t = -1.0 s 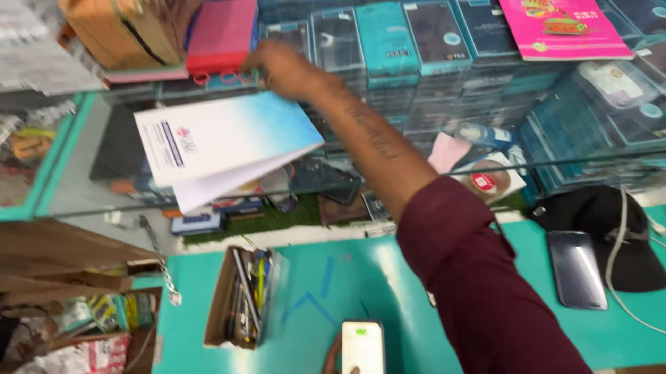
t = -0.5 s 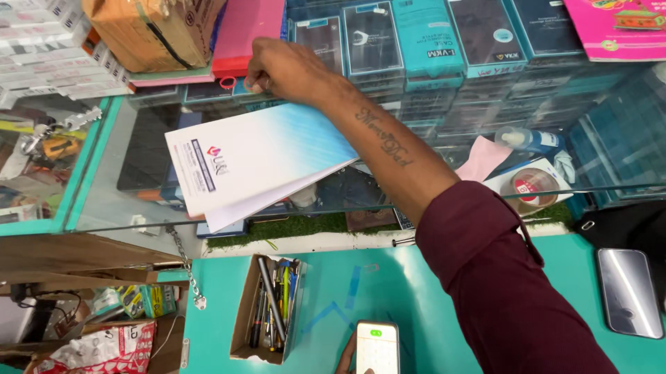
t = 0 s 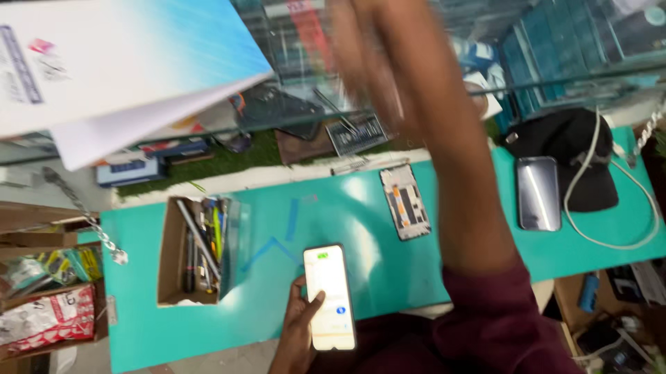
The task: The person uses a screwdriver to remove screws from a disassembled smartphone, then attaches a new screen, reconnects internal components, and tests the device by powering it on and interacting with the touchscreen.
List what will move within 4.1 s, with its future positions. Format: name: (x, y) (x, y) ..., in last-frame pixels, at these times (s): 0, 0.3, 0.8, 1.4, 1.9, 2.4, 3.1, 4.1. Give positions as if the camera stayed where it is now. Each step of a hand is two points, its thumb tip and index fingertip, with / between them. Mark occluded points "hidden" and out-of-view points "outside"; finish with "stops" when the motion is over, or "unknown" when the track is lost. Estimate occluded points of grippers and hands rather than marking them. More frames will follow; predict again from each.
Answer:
smartphone with lit screen: (329, 297) (330, 291) (389, 307) (335, 268) (400, 300) (337, 269) (380, 302) (348, 262)
red rubber band: hidden hidden hidden (387, 279) (357, 292) (333, 303) (386, 276) (347, 226)
red rubber band: hidden hidden (393, 234) (393, 234) (393, 234) (392, 234) (418, 238) (420, 264)
dark green rubber band: hidden (381, 231) (395, 234) stops
left hand: (326, 290)/(320, 269) (323, 292)/(317, 272) (379, 319)/(384, 271) (325, 266)/(319, 241) (390, 311)/(394, 290) (341, 278)/(319, 253) (387, 308)/(359, 258) (345, 261)/(336, 236)
right hand: (341, 60)/(343, 50) (385, 234)/(379, 226) (417, 288)/(401, 288) (491, 310)/(479, 316) (430, 295)/(432, 259) (399, 240)/(396, 234) (421, 246)/(424, 229) (498, 263)/(500, 257)

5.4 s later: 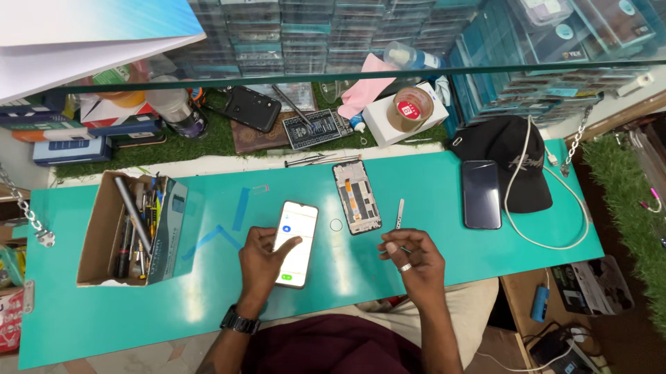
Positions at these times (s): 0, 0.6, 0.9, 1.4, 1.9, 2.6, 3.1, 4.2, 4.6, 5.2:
smartphone with lit screen: (295, 244) (299, 256) (308, 263) (305, 259) (288, 305) (300, 324) (301, 316) (291, 314) (294, 328) (278, 234)
red rubber band: hidden hidden hidden (303, 222) (293, 276) (315, 315) (316, 307) (310, 311) (321, 323) hidden
red rubber band: hidden hidden (309, 253) (311, 246) (293, 302) (302, 330) (301, 324) (289, 323) (298, 335) hidden
left hand: (300, 236)/(279, 229) (302, 247)/(273, 210) (306, 258)/(279, 220) (304, 250)/(281, 220) (285, 281)/(284, 257) (300, 308)/(300, 298) (303, 298)/(301, 289) (305, 299)/(302, 293) (313, 310)/(308, 304) (279, 211)/(264, 196)
right hand: (391, 247)/(394, 235) (342, 234)/(343, 230) (334, 266)/(336, 256) (335, 296)/(333, 279) (254, 187)/(257, 176) (322, 291)/(312, 289) (321, 287)/(312, 283) (340, 290)/(331, 287) (345, 297)/(336, 284) (446, 211)/(463, 206)

